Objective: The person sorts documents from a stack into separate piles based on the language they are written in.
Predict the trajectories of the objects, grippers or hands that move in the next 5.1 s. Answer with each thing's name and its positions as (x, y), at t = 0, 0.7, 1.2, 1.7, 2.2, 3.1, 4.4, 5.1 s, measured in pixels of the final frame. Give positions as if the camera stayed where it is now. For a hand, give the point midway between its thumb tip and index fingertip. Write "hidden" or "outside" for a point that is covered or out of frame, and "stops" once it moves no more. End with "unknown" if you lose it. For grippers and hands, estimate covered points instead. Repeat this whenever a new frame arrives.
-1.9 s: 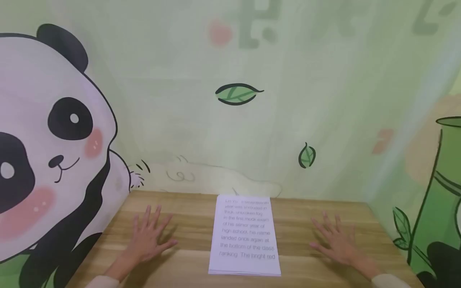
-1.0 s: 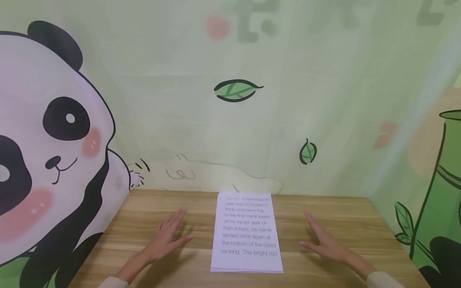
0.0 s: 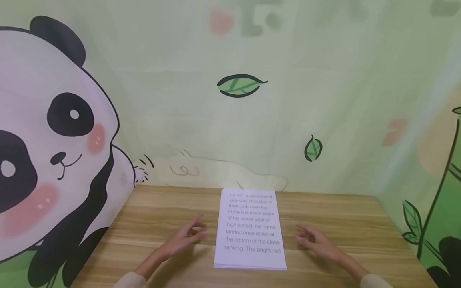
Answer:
white sheet with English text: (250, 227) (250, 227) (250, 227) (252, 227) (252, 228) (252, 229) (236, 222) (213, 219)
left hand: (204, 216) (218, 224) (222, 228) (226, 231) (224, 226) (222, 228) (204, 224) (182, 222)
right hand: (290, 225) (276, 227) (274, 231) (273, 230) (273, 229) (276, 232) (262, 231) (240, 225)

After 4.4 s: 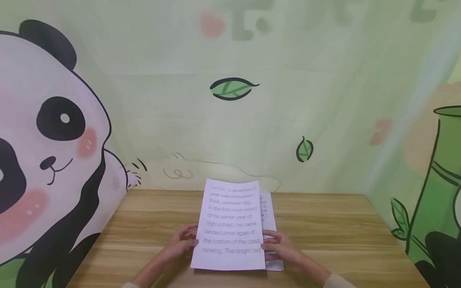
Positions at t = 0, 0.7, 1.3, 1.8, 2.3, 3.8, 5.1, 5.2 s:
white sheet with English text: (230, 224) (207, 222) (188, 222) (179, 226) (178, 230) (174, 226) stops
white sheet with Chinese text: (268, 218) (268, 218) (268, 218) (268, 218) (268, 218) (268, 218) (250, 226) (249, 225)
left hand: (199, 226) (177, 225) (158, 226) (150, 229) (149, 231) (182, 226) (216, 240) (217, 242)
right hand: (257, 232) (235, 226) (215, 225) (204, 229) (204, 231) (251, 223) (274, 233) (273, 232)

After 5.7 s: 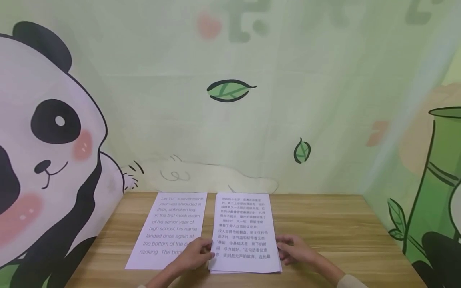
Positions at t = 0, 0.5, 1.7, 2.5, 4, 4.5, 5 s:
white sheet with Chinese text: (244, 230) (243, 231) (246, 232) (253, 234) (291, 228) (308, 228) (316, 231)
left hand: (213, 244) (214, 237) (214, 239) (220, 243) (255, 232) (274, 234) (283, 235)
right hand: (270, 234) (269, 234) (271, 239) (277, 240) (313, 242) (329, 238) (336, 237)

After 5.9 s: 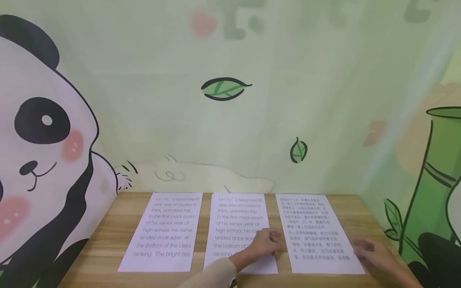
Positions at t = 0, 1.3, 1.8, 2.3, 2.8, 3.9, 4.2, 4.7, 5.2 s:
white sheet with English text: (240, 230) (240, 230) (240, 230) (239, 233) (240, 233) (241, 233) (242, 234) (239, 229) (229, 228)
left hand: (275, 232) (205, 236) (207, 240) (209, 242) (209, 240) (210, 242) (209, 242) (206, 240) (195, 238)
right hand: (340, 235) (285, 237) (270, 244) (267, 245) (267, 244) (268, 243) (267, 244) (266, 242) (256, 243)

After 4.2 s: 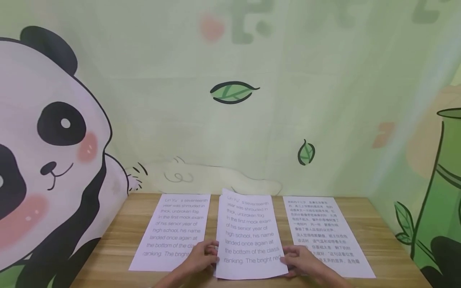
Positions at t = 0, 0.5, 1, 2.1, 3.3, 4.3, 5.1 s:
white sheet with English text: (250, 234) (247, 230) (238, 228) (186, 230) (176, 229) stops
left hand: (217, 243) (214, 241) (204, 238) (155, 239) (145, 237) (185, 237) (217, 241)
right hand: (275, 246) (274, 244) (264, 245) (211, 243) (200, 238) (239, 236) (273, 239)

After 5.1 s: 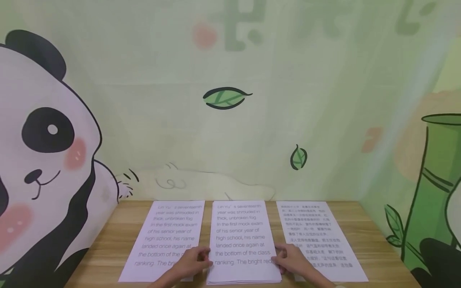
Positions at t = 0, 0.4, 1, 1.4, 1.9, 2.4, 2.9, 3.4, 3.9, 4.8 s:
white sheet with English text: (242, 240) (242, 240) (241, 241) (241, 242) (241, 241) (239, 238) (225, 236) (203, 236) (181, 236) (169, 241)
left hand: (210, 248) (211, 249) (210, 248) (211, 250) (209, 249) (205, 248) (191, 247) (169, 246) (151, 245) (137, 248)
right hand: (267, 244) (266, 244) (268, 244) (266, 245) (268, 250) (265, 250) (252, 250) (230, 248) (209, 247) (195, 248)

